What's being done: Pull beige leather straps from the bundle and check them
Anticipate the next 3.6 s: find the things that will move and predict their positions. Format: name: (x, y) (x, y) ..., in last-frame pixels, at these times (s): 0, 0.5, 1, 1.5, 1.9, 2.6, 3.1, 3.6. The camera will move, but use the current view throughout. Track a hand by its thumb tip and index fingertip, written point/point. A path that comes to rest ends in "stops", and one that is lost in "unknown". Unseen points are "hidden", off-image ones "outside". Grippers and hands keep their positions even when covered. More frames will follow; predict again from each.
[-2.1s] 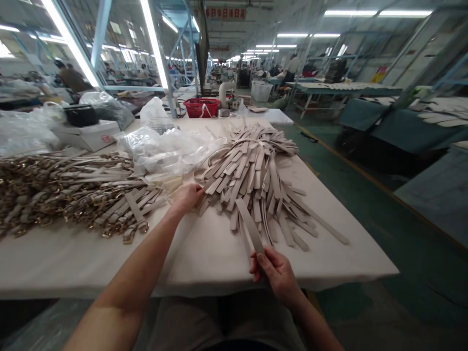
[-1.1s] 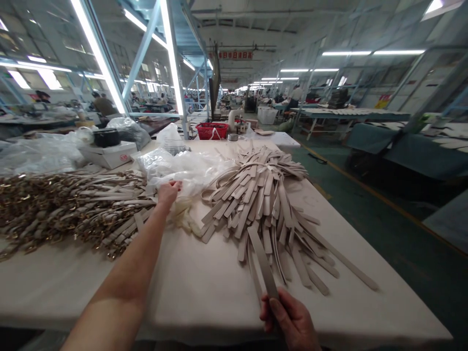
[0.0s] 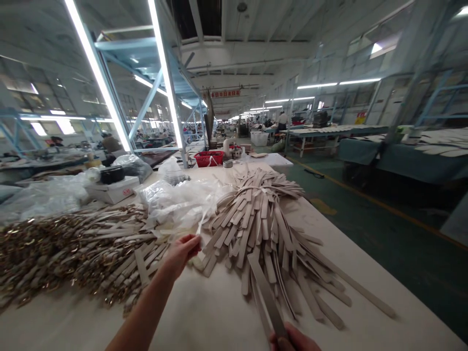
beige leather strap: hidden (258, 326) (247, 307) outside (252, 296) (219, 306) (249, 332) outside
clear plastic sleeve: (201, 222) (225, 322) outside outside (205, 315) outside (229, 346) outside
left hand: (202, 237)/(198, 244) outside outside outside outside outside (199, 328)/(200, 329) (211, 313)/(211, 319)

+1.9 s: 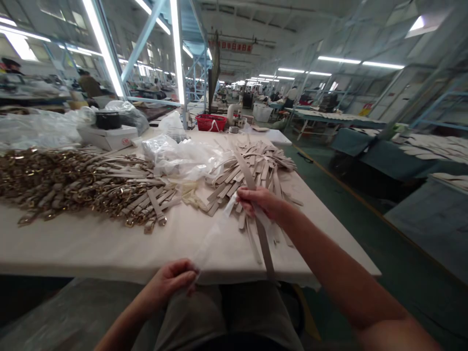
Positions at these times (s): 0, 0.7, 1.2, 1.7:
beige leather strap: (257, 219) (227, 228) (251, 239) (238, 273)
clear plastic sleeve: (219, 229) (248, 275) (236, 246) (251, 256)
left hand: (199, 271)/(199, 275) (222, 256)/(225, 259) (216, 234)/(213, 239) (225, 228)/(222, 233)
right hand: (231, 189)/(234, 201) (210, 240)/(214, 245) (240, 249)/(234, 270) (232, 285)/(243, 312)

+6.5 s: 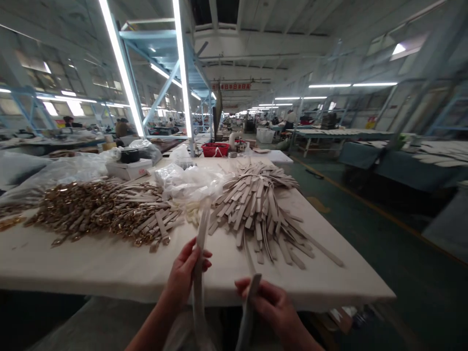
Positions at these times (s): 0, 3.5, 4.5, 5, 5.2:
clear plastic sleeve: hidden (199, 191) (208, 302) (204, 247) (218, 247)
left hand: (199, 246)/(199, 239) (196, 202)/(196, 205) (184, 243)/(192, 250) (193, 228)/(203, 227) (172, 312)/(188, 280)
right hand: (245, 284)/(237, 276) (249, 270)/(245, 266) (214, 244)/(212, 240) (196, 257)/(197, 269) (211, 227)/(205, 240)

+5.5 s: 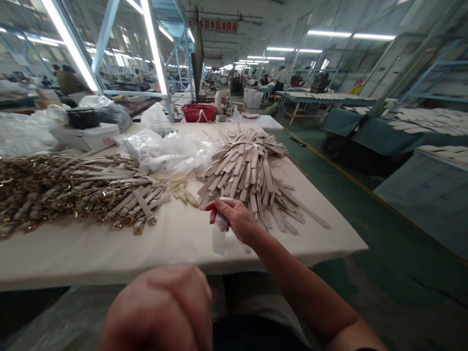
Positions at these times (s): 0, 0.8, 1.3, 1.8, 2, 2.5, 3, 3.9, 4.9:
clear plastic sleeve: (219, 231) (202, 249) (152, 260) (93, 272) (135, 258) (168, 250) (169, 257) (161, 276) (184, 280)
beige leather strap: hidden hidden (205, 188) (212, 208) (213, 225) (219, 225) (221, 228) (238, 227) (218, 286)
left hand: (179, 325)/(184, 324) (204, 277)/(204, 290) unknown
right hand: (213, 199)/(204, 211) (186, 219)/(186, 234) (204, 188)/(204, 188) (198, 214)/(198, 215) (183, 254)/(174, 243) (188, 256)/(179, 237) (189, 262)/(177, 244) (209, 279)/(191, 258) (258, 319)/(236, 300)

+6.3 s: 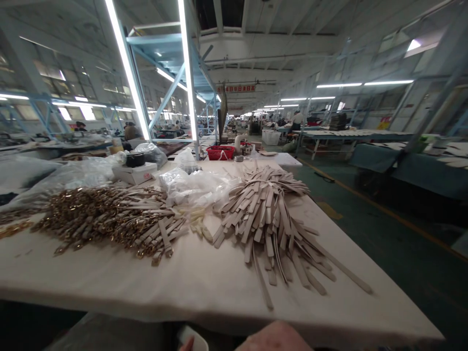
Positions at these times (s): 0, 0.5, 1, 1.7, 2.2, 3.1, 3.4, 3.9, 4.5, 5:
clear plastic sleeve: hidden hidden (188, 335) outside outside (190, 312) (182, 320) (172, 341) hidden hidden
beige leather strap: hidden hidden (197, 334) outside (200, 333) (193, 304) (185, 310) (185, 316) hidden hidden

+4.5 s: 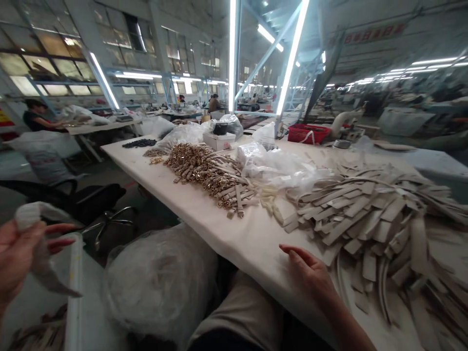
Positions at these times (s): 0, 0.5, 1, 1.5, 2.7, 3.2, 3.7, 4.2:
beige leather strap: hidden hidden hidden (294, 223) hidden hidden outside (333, 261)
clear plastic sleeve: hidden hidden hidden hidden hidden (306, 184) (316, 204) (312, 277)
right hand: (289, 251)/(283, 248) (343, 266)/(329, 263) (343, 276)/(330, 272) (342, 277)/(330, 272) unknown

